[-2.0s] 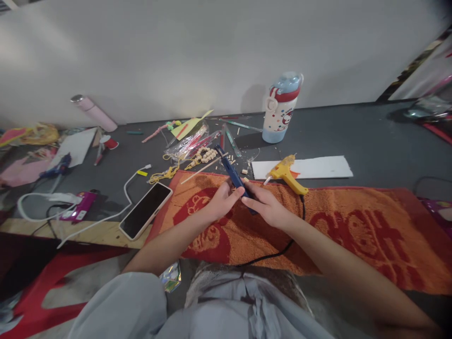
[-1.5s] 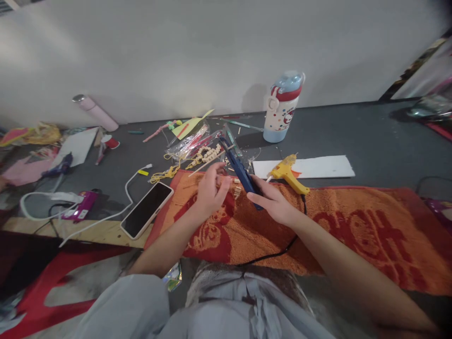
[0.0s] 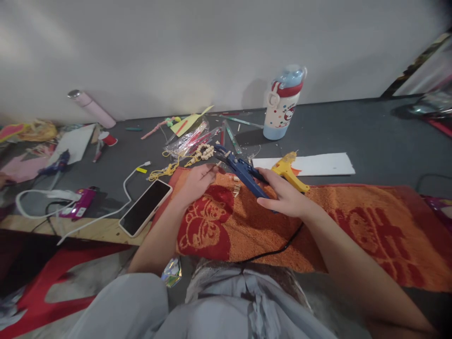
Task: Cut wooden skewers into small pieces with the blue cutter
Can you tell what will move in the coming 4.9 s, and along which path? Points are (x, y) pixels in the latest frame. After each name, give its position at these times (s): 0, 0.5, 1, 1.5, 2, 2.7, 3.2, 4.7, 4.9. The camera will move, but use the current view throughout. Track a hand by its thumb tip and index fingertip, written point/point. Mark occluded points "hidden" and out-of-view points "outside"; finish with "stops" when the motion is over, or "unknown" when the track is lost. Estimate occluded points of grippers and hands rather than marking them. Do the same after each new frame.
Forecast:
blue cutter: (242, 171) (242, 171) (240, 170) (241, 171) (242, 170) (240, 170) (240, 169) (231, 173) (231, 172)
long wooden skewer: (214, 169) (214, 175) (213, 175) (216, 172) (214, 167) (213, 165) (212, 165) (198, 173) (198, 173)
left hand: (222, 168)/(216, 180) (221, 170)/(223, 181) (221, 164)/(218, 173) (223, 164)/(221, 172) (220, 165)/(220, 168) (213, 167)/(218, 171) (214, 167)/(220, 170) (244, 182)/(243, 179) (244, 181)/(242, 179)
right hand: (255, 201)/(250, 171) (255, 202)/(252, 167) (255, 201)/(250, 171) (255, 199)/(251, 172) (256, 199)/(252, 172) (256, 191)/(248, 174) (256, 191)/(248, 177) (242, 194)/(235, 177) (241, 194)/(235, 178)

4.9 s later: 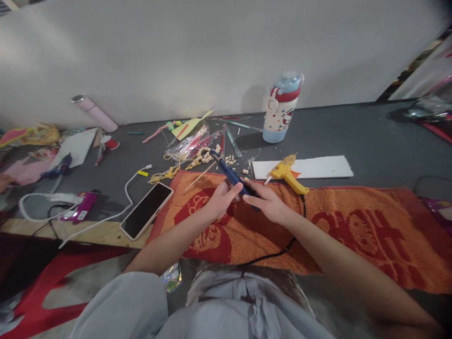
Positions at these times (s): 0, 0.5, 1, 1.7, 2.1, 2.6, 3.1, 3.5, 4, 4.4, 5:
blue cutter: (232, 175) (232, 175) (232, 175) (239, 174) (238, 181) stops
long wooden skewer: (200, 176) (200, 176) (200, 176) (203, 176) (217, 170) stops
left hand: (245, 184)/(243, 181) (245, 184)/(243, 181) (248, 186)/(244, 181) (221, 171)/(220, 165) (214, 172)/(216, 175) (214, 172)/(214, 177) (215, 173)/(215, 176) (216, 173)/(215, 176) (217, 173)/(216, 175) (216, 173)/(218, 180) (214, 174)/(216, 181)
right hand: (242, 196)/(235, 181) (242, 196)/(236, 183) (240, 198)/(235, 185) (245, 194)/(248, 188) (245, 199)/(248, 198) (247, 200)/(250, 199) (248, 199)/(252, 200) (250, 199)/(255, 201) (249, 199)/(255, 201) (250, 201)/(250, 185) (247, 199)/(249, 195)

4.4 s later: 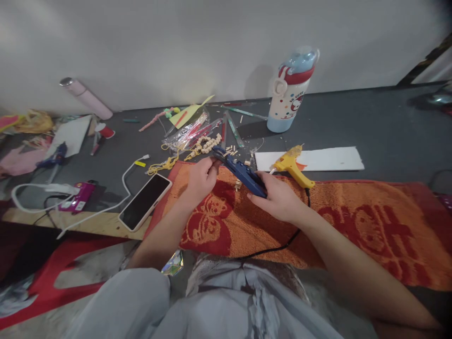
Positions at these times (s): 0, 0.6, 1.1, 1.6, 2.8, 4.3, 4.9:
blue cutter: (240, 171) (240, 173) (240, 174) (246, 170) (261, 158) stops
long wooden skewer: (213, 163) (216, 162) (214, 162) (212, 163) (221, 162) (228, 159) (212, 190)
left hand: (215, 164)/(217, 172) (213, 166)/(215, 173) (212, 166)/(215, 170) (212, 160)/(213, 163) (219, 165)/(220, 167) (225, 160)/(225, 160) (228, 194)/(229, 191)
right hand: (250, 194)/(251, 177) (248, 192)/(250, 188) (248, 192)/(252, 193) (251, 186)/(256, 192) (270, 167)/(256, 179) (266, 172)/(264, 180) (266, 173)/(263, 179)

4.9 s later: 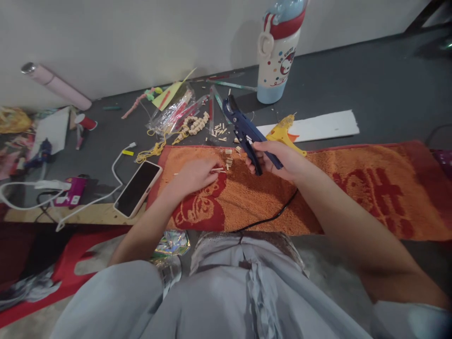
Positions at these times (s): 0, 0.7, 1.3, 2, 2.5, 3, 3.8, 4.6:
blue cutter: (245, 131) (243, 134) (242, 133) (242, 134) (243, 133) (242, 132) (240, 131) (236, 135)
right hand: (252, 146)/(250, 153) (249, 149)/(249, 156) (249, 149)/(250, 155) (249, 148)/(249, 155) (249, 148)/(249, 156) (248, 149)/(249, 157) (240, 152)/(242, 156) (238, 154)/(241, 161)

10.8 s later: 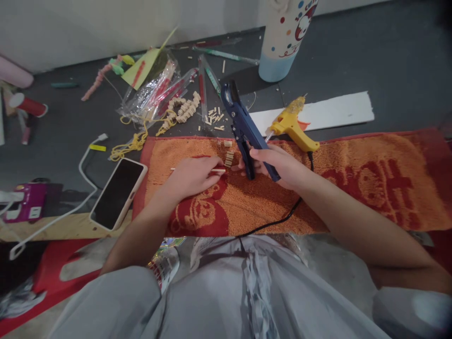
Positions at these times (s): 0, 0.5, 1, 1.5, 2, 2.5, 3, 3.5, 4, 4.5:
blue cutter: (244, 125) (245, 125) (254, 116) (256, 113) (255, 116) (252, 118) stops
long wooden skewer: (198, 169) (199, 170) (214, 158) (207, 154) (192, 166) (193, 166) (193, 163) stops
left hand: (218, 175)/(219, 168) (219, 175)/(219, 169) (215, 162)/(212, 164) (207, 158)/(212, 153) (221, 169)/(218, 170) (223, 170)/(221, 170) stops
right hand: (246, 151)/(245, 158) (246, 152)/(245, 155) (254, 143)/(252, 148) (256, 139)/(253, 145) (254, 142)/(252, 150) (251, 143)/(248, 150) stops

